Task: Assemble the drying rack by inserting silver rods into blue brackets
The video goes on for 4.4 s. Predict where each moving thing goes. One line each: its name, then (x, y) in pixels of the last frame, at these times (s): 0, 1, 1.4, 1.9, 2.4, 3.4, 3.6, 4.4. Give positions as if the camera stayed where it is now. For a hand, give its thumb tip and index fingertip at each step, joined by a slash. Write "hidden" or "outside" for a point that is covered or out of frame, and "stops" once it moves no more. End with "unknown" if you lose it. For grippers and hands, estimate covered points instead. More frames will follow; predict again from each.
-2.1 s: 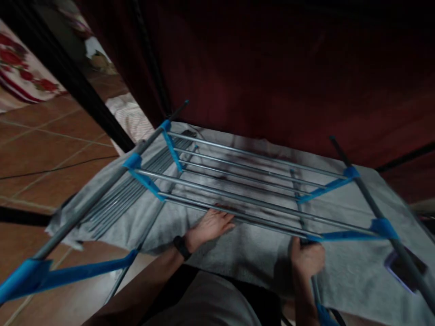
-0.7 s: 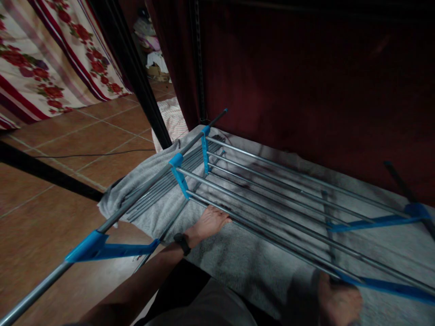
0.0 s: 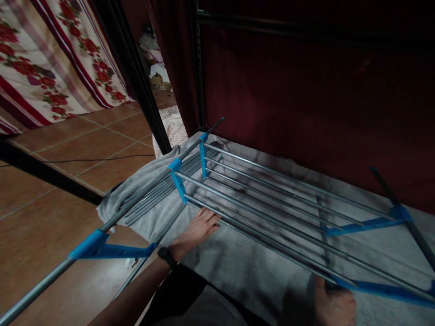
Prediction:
drying rack frame with blue brackets: (257, 205) (262, 197) (261, 197) (258, 194) (253, 197) (256, 204) (255, 203) (259, 206)
silver rod: (248, 236) (244, 228) (244, 228) (241, 225) (239, 227) (248, 235) (248, 234) (252, 237)
left hand: (219, 227)/(223, 218) (219, 220)/(221, 215) (221, 222)/(223, 217) (218, 221)/(220, 216) (221, 221)/(222, 216) (186, 210)/(188, 204) (186, 206)/(186, 197) (188, 206)/(191, 202)
right hand: (320, 277)/(342, 284) (325, 276)/(334, 281) (324, 276)/(335, 283) (323, 272)/(334, 278) (323, 273)/(333, 279) (258, 249)/(257, 241) stops

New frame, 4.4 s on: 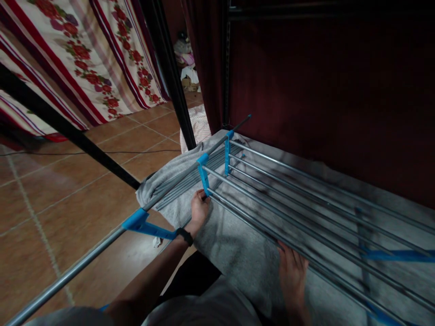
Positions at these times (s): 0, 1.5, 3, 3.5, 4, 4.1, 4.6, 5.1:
left hand: (208, 199)/(211, 196) (212, 195)/(209, 195) (211, 197)/(212, 196) (213, 195)/(212, 190) (213, 178)/(205, 165) (213, 173)/(208, 164) (211, 165)/(212, 169) (210, 165)/(212, 168)
right hand: (277, 253)/(276, 246) (278, 244)/(275, 238) unknown

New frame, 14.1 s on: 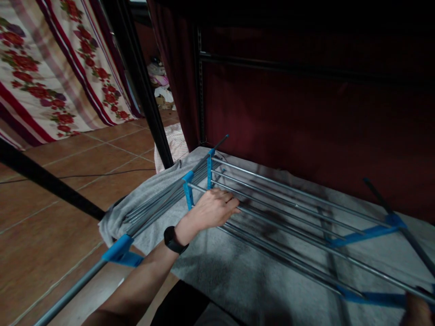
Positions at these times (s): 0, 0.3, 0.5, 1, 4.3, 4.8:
drying rack frame with blue brackets: (268, 216) (272, 217) (277, 208) (276, 210) (271, 214) (271, 214)
left hand: (241, 211)/(232, 209) (240, 210)/(234, 208) (239, 212)/(239, 201) (232, 221)/(243, 216) unknown

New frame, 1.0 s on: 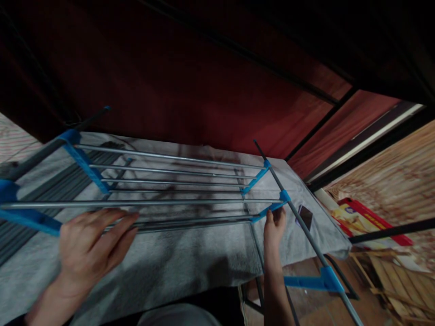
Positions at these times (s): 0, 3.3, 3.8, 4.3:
right hand: (270, 211)/(276, 202) (232, 239)/(233, 230) stops

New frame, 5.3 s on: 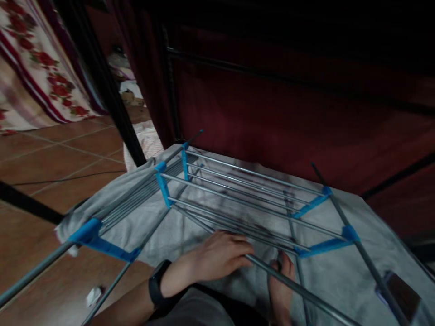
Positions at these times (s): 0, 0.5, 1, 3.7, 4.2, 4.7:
silver rod: (241, 253) (218, 241) (207, 231) (226, 217) (227, 218) (229, 221)
left hand: (252, 263)/(251, 264) (218, 241)/(219, 243) (212, 234)/(218, 234) (212, 212)/(214, 212) (204, 208)/(208, 209) (205, 208)/(207, 210)
right hand: (275, 262)/(280, 251) (272, 262)/(275, 254) (283, 246)/(280, 247) unknown

